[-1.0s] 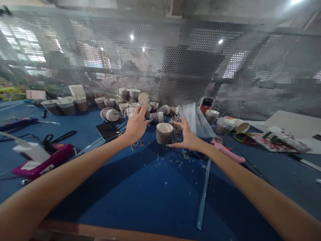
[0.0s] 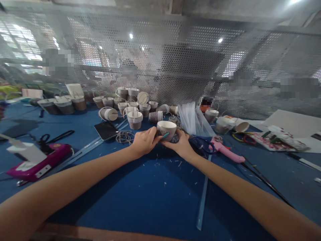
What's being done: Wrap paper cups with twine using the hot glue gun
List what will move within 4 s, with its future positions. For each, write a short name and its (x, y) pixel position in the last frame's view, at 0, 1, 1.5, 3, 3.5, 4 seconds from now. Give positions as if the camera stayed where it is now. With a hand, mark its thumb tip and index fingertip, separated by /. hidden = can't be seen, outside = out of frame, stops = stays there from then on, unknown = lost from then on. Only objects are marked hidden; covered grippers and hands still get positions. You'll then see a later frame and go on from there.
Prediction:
twine-wrapped paper cup: (167, 131) (166, 134) (164, 132) (149, 122) (153, 116) (153, 116)
white pleated mesh fabric: (194, 119) (194, 119) (194, 119) (206, 77) (180, 117) (184, 118)
left hand: (161, 135)/(154, 136) (156, 133)/(153, 139) (164, 140)/(160, 126) (150, 129)/(142, 115) (164, 118)/(162, 114) (175, 119)/(152, 106)
right hand: (162, 142)/(169, 132) (160, 143)/(163, 134) (161, 144)/(168, 135) (192, 87)/(191, 86) (167, 115)/(170, 113) (190, 124)/(196, 120)

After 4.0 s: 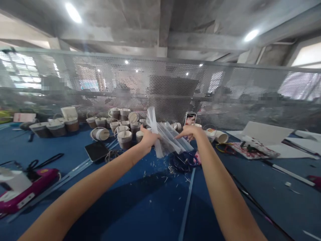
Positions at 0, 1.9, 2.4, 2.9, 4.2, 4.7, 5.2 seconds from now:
white pleated mesh fabric: (166, 137) (167, 99) (160, 114) (162, 138) (157, 134) (157, 133) (150, 129)
blue-handled scissors: (182, 160) (182, 160) (182, 160) (182, 160) (177, 160) (185, 157) (170, 157)
left hand: (160, 136)/(140, 126) (157, 126)/(150, 120) (160, 132)/(154, 120) (161, 144)/(160, 135) (156, 139)/(157, 130) (155, 134)/(154, 127) (149, 126)/(146, 119)

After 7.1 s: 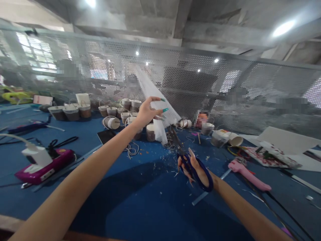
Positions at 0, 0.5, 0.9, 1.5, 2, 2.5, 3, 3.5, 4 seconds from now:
white pleated mesh fabric: (158, 106) (163, 107) (166, 109) stops
left hand: (164, 110)/(160, 101) (168, 114)/(166, 103) (173, 116)/(170, 106) (174, 118)/(171, 108) (174, 119)/(172, 109) (174, 118)/(172, 109) (174, 117)/(171, 108) (169, 111)/(170, 108) (169, 111)/(169, 108)
right hand: (191, 155)/(180, 166) (191, 154)/(180, 165) (193, 155)/(183, 165) (190, 153)/(183, 165) (189, 156)/(185, 166) (191, 156)/(185, 166) (190, 155)/(187, 165) (184, 155)/(186, 166) (180, 154)/(186, 165)

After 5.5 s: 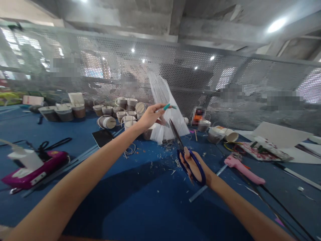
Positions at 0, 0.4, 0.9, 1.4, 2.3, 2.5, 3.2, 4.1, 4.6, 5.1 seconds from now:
white pleated mesh fabric: (165, 110) (165, 111) (168, 113) (168, 113) (169, 114) (170, 114) (171, 116) (171, 116) (171, 116) (171, 119)
left hand: (166, 109)/(170, 107) (166, 109)/(171, 106) (167, 108)/(173, 109) (168, 108)/(175, 112) (168, 108)/(175, 113) (170, 110)/(176, 114) (171, 112)/(179, 116) (170, 112)/(179, 113) (169, 112)/(180, 114) (166, 109)/(177, 112)
right hand: (179, 150)/(184, 163) (178, 150)/(184, 163) (181, 149)/(184, 162) (182, 148)/(184, 161) (180, 149)/(185, 162) (183, 148)/(185, 161) (183, 147)/(186, 160) (182, 147)/(186, 161) (188, 146)/(185, 161) (190, 146)/(185, 160)

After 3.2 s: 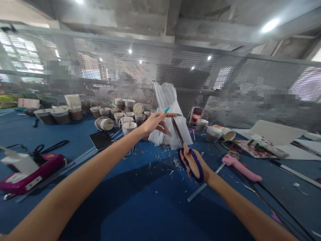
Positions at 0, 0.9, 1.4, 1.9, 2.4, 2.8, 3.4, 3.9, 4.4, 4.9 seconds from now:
white pleated mesh fabric: (168, 116) (168, 116) (169, 116) (168, 119) (166, 118) (167, 121) (167, 121) (161, 117) (163, 118) (167, 120)
left hand: (168, 112)/(176, 116) (166, 112)/(176, 113) (166, 113)/(177, 114) (163, 109)/(174, 112) (162, 109)/(175, 115) (162, 108)/(177, 117) (163, 109)/(176, 114) (164, 120)/(166, 108) (167, 131)/(171, 115) (169, 133)/(176, 116)
right hand: (180, 146)/(184, 160) (180, 147)/(184, 160) (185, 146)/(183, 160) (187, 145)/(183, 159) (187, 146)/(184, 160) (186, 145)/(181, 159) (182, 146)/(184, 161) (185, 143)/(183, 165) (192, 139)/(187, 164) (191, 142)/(182, 160)

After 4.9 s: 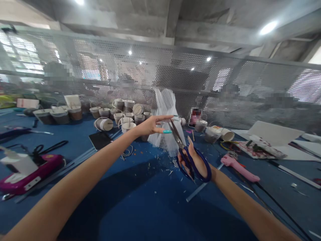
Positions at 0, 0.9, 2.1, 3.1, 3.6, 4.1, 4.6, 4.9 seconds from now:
left hand: (168, 133)/(175, 116) (164, 115)/(171, 120) (168, 129)/(172, 124) (167, 136)/(174, 121) (167, 137)/(175, 119) (166, 136)/(174, 117) (166, 127)/(169, 116) (165, 128)/(168, 117)
right hand: (190, 142)/(181, 160) (189, 142)/(179, 162) (187, 144)/(180, 162) (187, 148)/(180, 164) (187, 148)/(182, 165) (185, 151)/(184, 163) (181, 150)/(182, 162) (183, 152)/(182, 164)

